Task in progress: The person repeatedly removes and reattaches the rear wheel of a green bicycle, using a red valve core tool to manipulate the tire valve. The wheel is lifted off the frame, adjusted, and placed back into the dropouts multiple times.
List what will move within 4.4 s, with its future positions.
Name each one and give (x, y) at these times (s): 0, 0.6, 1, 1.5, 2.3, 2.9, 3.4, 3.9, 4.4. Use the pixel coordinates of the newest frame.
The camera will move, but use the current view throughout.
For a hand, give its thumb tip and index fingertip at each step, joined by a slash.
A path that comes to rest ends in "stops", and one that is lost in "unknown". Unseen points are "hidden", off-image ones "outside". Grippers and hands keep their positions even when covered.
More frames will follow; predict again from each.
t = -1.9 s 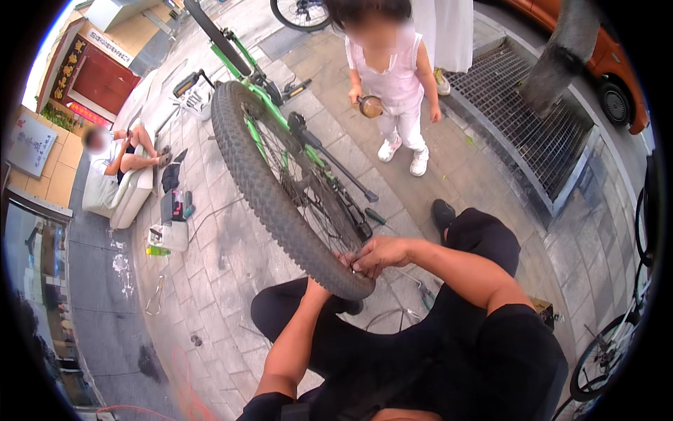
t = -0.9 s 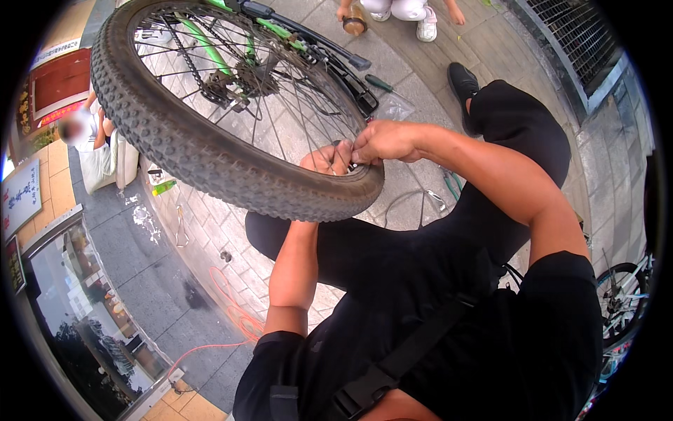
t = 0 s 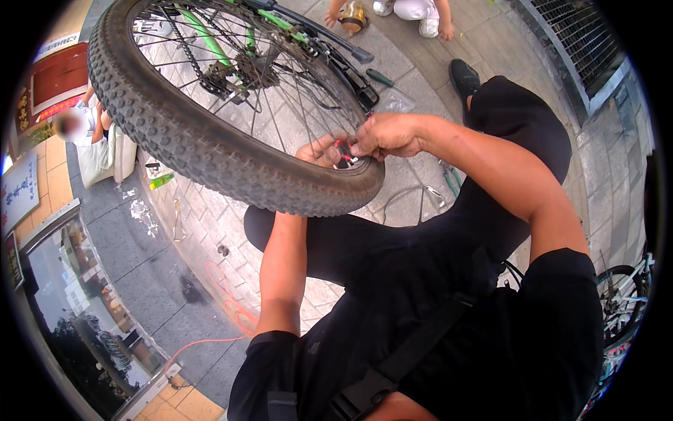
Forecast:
small red loop-handled tool: (344, 151) (342, 107) (324, 141) (325, 151) (331, 161) (326, 156) (324, 158) (328, 153) (307, 147)
left hand: (336, 145)/(348, 139) (303, 123)/(331, 122) (307, 125)/(329, 126) (297, 141)/(317, 135) (327, 141)/(326, 150) (304, 149)/(322, 129) (309, 148)/(323, 138) (300, 149)/(316, 137) (293, 133)/(329, 129)
right hand: (350, 153)/(360, 153) (348, 112)/(345, 119) (333, 146)/(339, 155) (335, 157)/(347, 164) (339, 155)/(350, 164) (332, 159)/(341, 165) (335, 158)/(344, 166) (331, 160)/(345, 161) (319, 161)/(322, 153)

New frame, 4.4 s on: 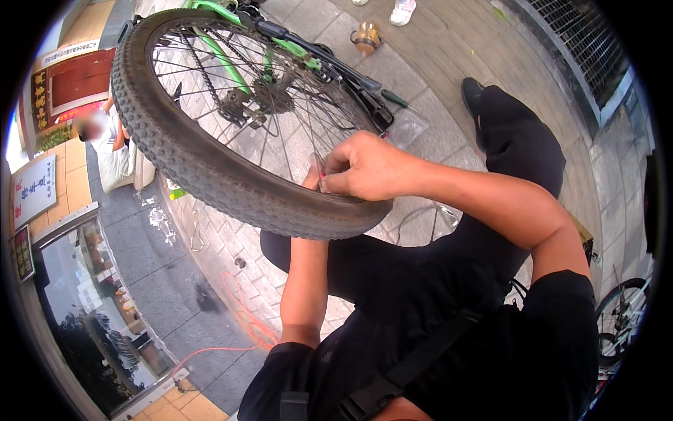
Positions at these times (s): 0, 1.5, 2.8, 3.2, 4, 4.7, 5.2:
small red loop-handled tool: (320, 172) (351, 174) (362, 174) (362, 175) (362, 178) (349, 157) (333, 164)
left hand: (308, 157)/(343, 153) (310, 156)/(332, 160) (352, 164)/(358, 160) (361, 165)/(360, 168) (359, 165)/(361, 165) (327, 159)/(333, 158) (311, 153)/(329, 147)
right hand: (330, 185)/(334, 178) (359, 170)/(368, 180) (366, 174)/(373, 182) (368, 181)/(379, 189) (368, 175)/(370, 178) (354, 155)/(355, 156) (339, 163)/(344, 168)

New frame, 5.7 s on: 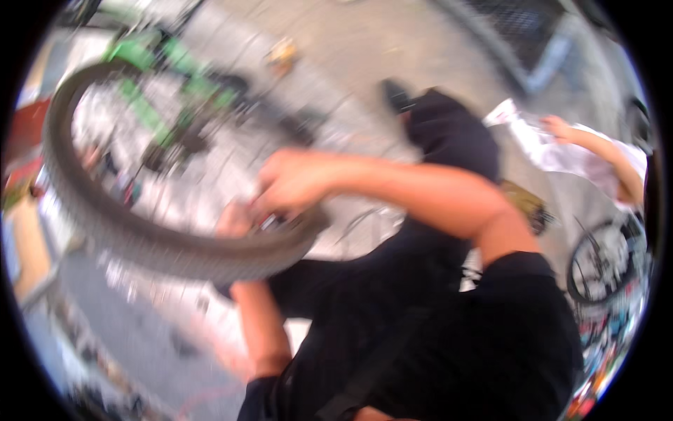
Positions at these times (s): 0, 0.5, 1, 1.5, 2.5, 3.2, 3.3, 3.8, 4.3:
rear bicycle wheel with knobby tire: (173, 174) (187, 167) (185, 166) (205, 135) (215, 93) (196, 174) (186, 187) (163, 203) (193, 176)
small red loop-handled tool: (253, 209) (255, 214) (256, 220) hidden hidden (358, 136) (365, 145) (376, 149) (376, 149)
left hand: (253, 209)/(248, 214) (234, 214)/(245, 209) (228, 210)/(241, 213) (282, 203)/(285, 194) (293, 159)/(294, 160) (270, 188)/(273, 180) (258, 195)/(266, 181) (270, 212)/(280, 191) (262, 202)/(290, 174)
right hand: (260, 218)/(283, 213) (253, 219)/(269, 222) (251, 215)/(270, 221) (278, 202)/(295, 201) (308, 140)/(297, 139) (361, 132)/(368, 131) (365, 142)/(373, 137) (376, 179)/(376, 177) (371, 243)/(374, 244)

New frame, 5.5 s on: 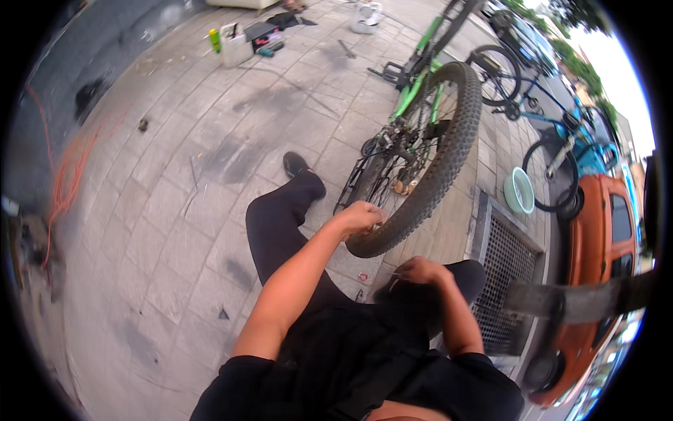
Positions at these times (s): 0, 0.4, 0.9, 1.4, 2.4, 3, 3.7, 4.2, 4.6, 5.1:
rear bicycle wheel with knobby tire: (423, 163) (405, 163) (355, 144) (419, 134) (409, 139) (400, 144) (379, 150) (402, 141) (377, 151) (392, 143)
small thin metal piece: hidden (469, 192) (433, 102) (429, 96) stops
left hand: (384, 216)/(387, 222) (368, 222)/(370, 220) (342, 214)/(338, 213) (385, 206)/(374, 186) (378, 246)/(366, 218) (357, 239)/(350, 224) (326, 271)/(332, 255) (365, 248)/(355, 224) (332, 277)/(335, 262) (356, 261)/(349, 241)
right hand: (401, 274)/(400, 273) (473, 194)/(469, 193) (434, 103)/(435, 106) (431, 98)/(433, 101) stops

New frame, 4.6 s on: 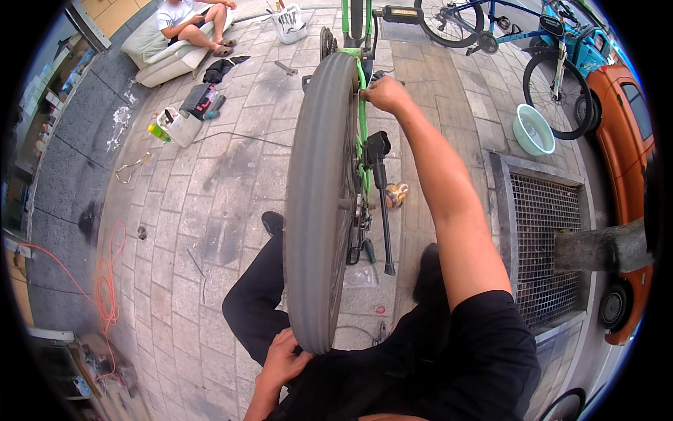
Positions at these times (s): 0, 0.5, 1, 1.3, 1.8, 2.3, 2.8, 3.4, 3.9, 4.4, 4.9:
left hand: (313, 352)/(312, 338) (311, 352)/(301, 333) (301, 340)/(293, 322) (317, 353)/(307, 335) (293, 331)/(287, 318) (314, 352)/(303, 336) (296, 337)/(291, 323) (296, 344)/(296, 329) (309, 364)/(294, 327) (304, 350)/(304, 335) (300, 340)/(294, 326)

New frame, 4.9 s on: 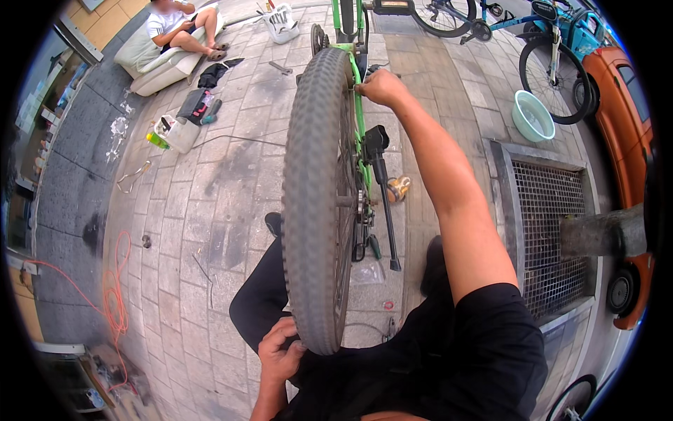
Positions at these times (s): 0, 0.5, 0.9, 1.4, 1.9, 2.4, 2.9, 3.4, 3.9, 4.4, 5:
left hand: (308, 341)/(302, 327) (312, 351)/(304, 334) (315, 345)/(314, 338) (315, 340)/(319, 333) (313, 339)/(318, 331) (311, 349)/(309, 337) (311, 352)/(299, 331) (307, 349)/(295, 324) (287, 298)/(282, 275) (272, 161)/(284, 176) (275, 189)/(282, 200)

